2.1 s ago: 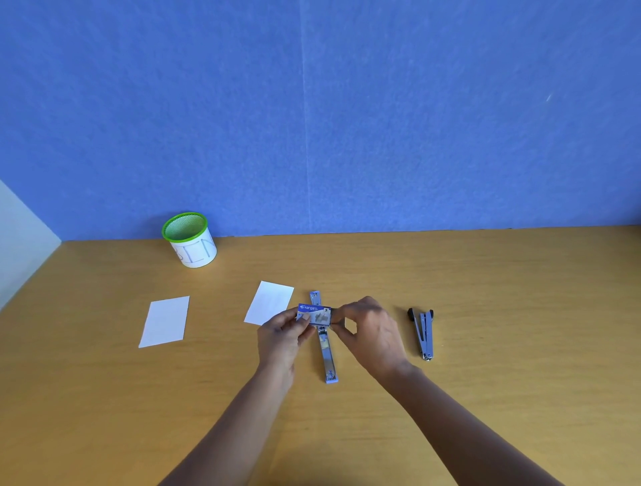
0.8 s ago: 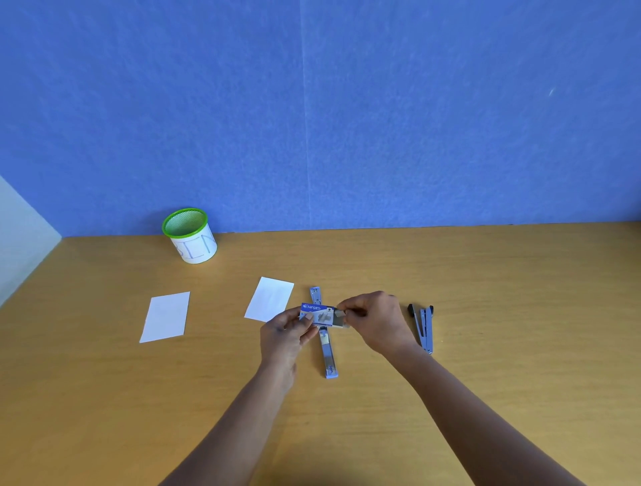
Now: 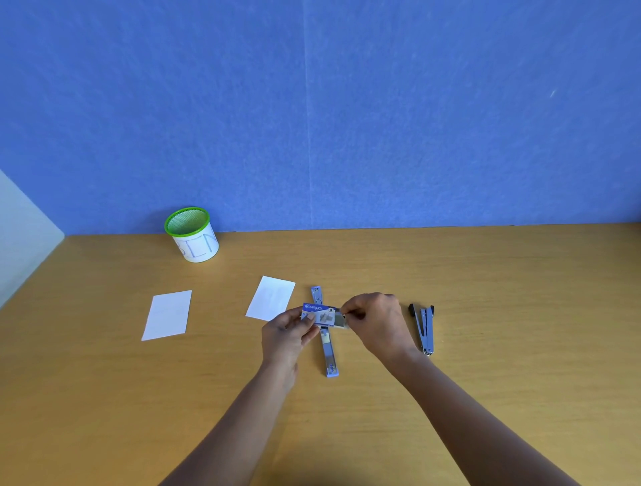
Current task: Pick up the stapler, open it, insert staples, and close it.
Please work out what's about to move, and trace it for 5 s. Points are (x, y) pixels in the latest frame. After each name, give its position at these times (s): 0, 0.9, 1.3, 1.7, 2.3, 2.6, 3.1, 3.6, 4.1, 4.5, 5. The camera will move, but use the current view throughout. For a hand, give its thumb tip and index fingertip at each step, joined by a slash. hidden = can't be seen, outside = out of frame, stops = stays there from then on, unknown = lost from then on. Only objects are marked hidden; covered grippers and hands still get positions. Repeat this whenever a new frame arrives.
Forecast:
small blue staple box: (319, 315) (320, 315) (320, 315) (321, 318) (322, 320) (321, 319) (319, 319) (322, 317) (327, 317) (328, 318) (338, 318)
left hand: (313, 316)/(312, 308) (315, 315)/(315, 308) (314, 316)/(313, 308) (315, 319)/(314, 311) (317, 321)/(314, 311) (315, 320)/(313, 311) (314, 319)/(311, 311) (317, 317)/(311, 303) (323, 319)/(317, 306) (331, 324)/(322, 316) (325, 322)/(333, 329)
right hand: (355, 310)/(341, 308) (343, 314)/(341, 314) (342, 314)/(336, 309) (348, 312)/(336, 311) (349, 316)/(343, 313) (345, 310)/(339, 307) (357, 301)/(354, 304) (344, 312)/(342, 318) (341, 312)/(344, 318) (340, 308)/(341, 309) (327, 333)/(342, 319)

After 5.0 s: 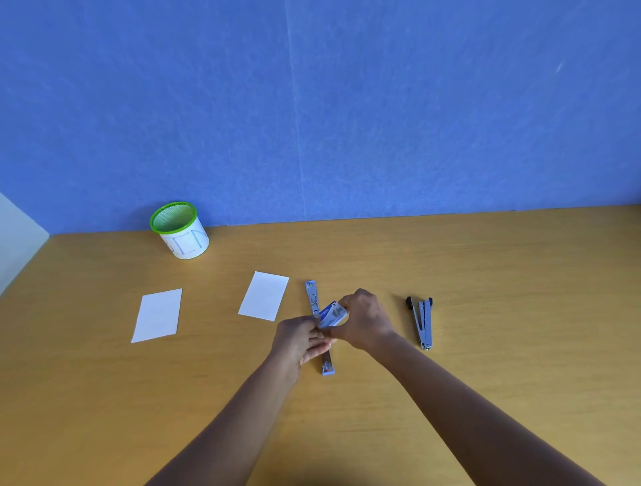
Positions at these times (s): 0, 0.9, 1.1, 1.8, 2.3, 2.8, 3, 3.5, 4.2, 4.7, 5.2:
small blue staple box: (333, 315) (379, 272) stops
silver stapler with light blue tips: (314, 304) (314, 304) (314, 304) (318, 311) (312, 314) (307, 330) (303, 338) (295, 358) (290, 379) (286, 373) (280, 376)
strip of metal staples: hidden hidden hidden hidden hidden hidden hidden hidden hidden (314, 300) (326, 307)
left hand: (319, 319)/(327, 326) (304, 307)/(307, 308) (304, 307)/(307, 310) (286, 305)/(303, 315) (299, 310)/(315, 313) (304, 307)/(319, 310) (303, 302)/(318, 304) (305, 296)/(320, 299) (306, 309)/(316, 311) (296, 303)/(307, 307) (291, 303)/(304, 306)
right hand: (321, 331)/(337, 315) (384, 284)/(384, 277) (383, 278)/(381, 273) (307, 313)/(320, 316) (306, 309)/(317, 322) (302, 313)/(311, 320) (304, 303)/(313, 302) (305, 293)/(307, 267) (310, 307)/(305, 291) (309, 309)/(309, 305) (290, 316)/(299, 314)

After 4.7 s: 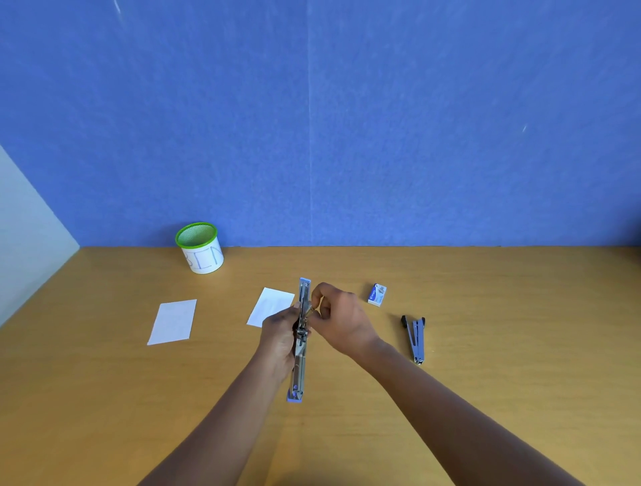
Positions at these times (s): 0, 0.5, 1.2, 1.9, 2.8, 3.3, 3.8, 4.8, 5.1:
strip of metal staples: (319, 305) (329, 312) (342, 321) (339, 304) (327, 302) (323, 295) (316, 302) (316, 308) (318, 310)
left hand: (303, 309)/(312, 312) (298, 309)/(309, 311) (303, 303)/(319, 303) (306, 305)/(322, 306) (310, 303)/(323, 306) (314, 304)/(323, 308) (315, 305)/(321, 314) (314, 308)/(324, 316) (316, 313)/(326, 318)
right hand: (314, 313)/(314, 308) (298, 316)/(306, 316) (347, 323)/(336, 312) (340, 308)/(329, 301) (323, 306)/(322, 297) (319, 300)/(318, 291) (321, 299)/(313, 297) (323, 299)/(315, 299) (325, 302)/(321, 301)

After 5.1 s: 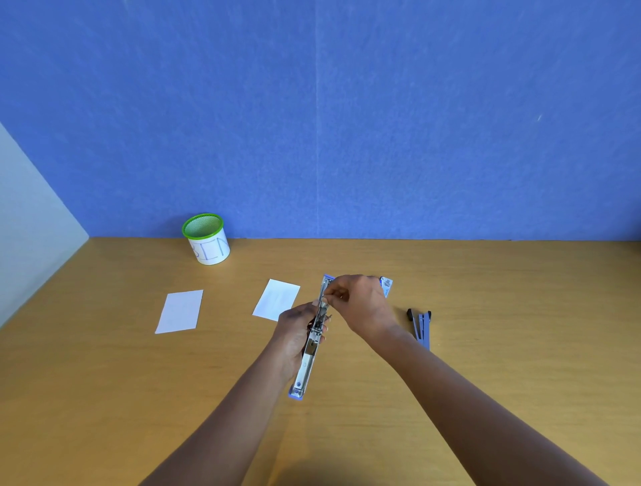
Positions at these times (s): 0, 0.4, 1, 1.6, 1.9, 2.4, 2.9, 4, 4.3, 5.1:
left hand: (321, 304)/(331, 310) (320, 308)/(330, 313) (319, 302)/(330, 307) (321, 307)/(332, 310) (321, 308)/(332, 312) (320, 313)/(331, 315) (317, 313)/(328, 316) (320, 313)/(332, 319) (320, 313)/(336, 317) (317, 319)/(328, 317)
right hand: (331, 294)/(326, 293) (332, 296)/(327, 298) (324, 292)/(325, 297) (332, 294)/(329, 297) (329, 295)/(327, 299) (328, 304)/(326, 304) (338, 311)/(319, 311) (349, 310)/(321, 304) (346, 303)/(327, 299) (317, 312)/(315, 310)

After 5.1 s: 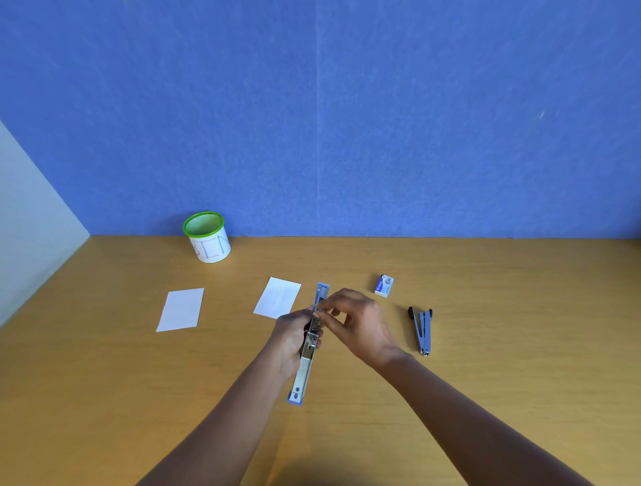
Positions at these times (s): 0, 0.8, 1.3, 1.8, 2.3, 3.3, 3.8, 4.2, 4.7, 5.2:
silver stapler with light blue tips: (311, 341) (311, 342) (309, 342) (313, 351) (307, 349) (308, 344) (305, 329) (309, 305) (319, 294) (325, 296)
left hand: (318, 317)/(329, 315) (316, 315)/(325, 314) (317, 312)/(324, 317) (323, 322)/(326, 328) (318, 314)/(325, 324) (312, 309)/(326, 311) (297, 294)/(313, 295) (302, 291)/(317, 291) (320, 300)/(329, 296) (329, 301)/(345, 301)
right hand: (318, 310)/(316, 309) (315, 315)/(315, 302) (314, 320)/(316, 300) (323, 314)/(321, 319) (313, 338)/(318, 321) (314, 329)/(309, 307) (310, 347)/(302, 317) (313, 326)/(308, 310) (313, 304)/(327, 294) (313, 299)/(316, 310)

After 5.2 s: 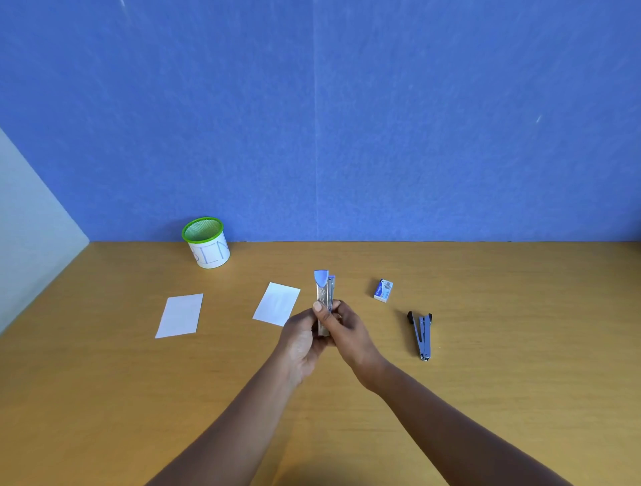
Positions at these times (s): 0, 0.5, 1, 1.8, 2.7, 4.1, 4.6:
left hand: (328, 306)/(343, 306) (312, 302)/(316, 312) (332, 305)/(339, 310) (331, 302)/(339, 312) (316, 297)/(327, 303) (324, 298)/(331, 307) (325, 297)/(332, 308)
right hand: (311, 304)/(315, 316) (316, 309)/(314, 313) (316, 318)/(310, 322) (317, 315)/(316, 327) (313, 311)/(313, 326) (316, 313)/(318, 333) (316, 314)/(320, 333)

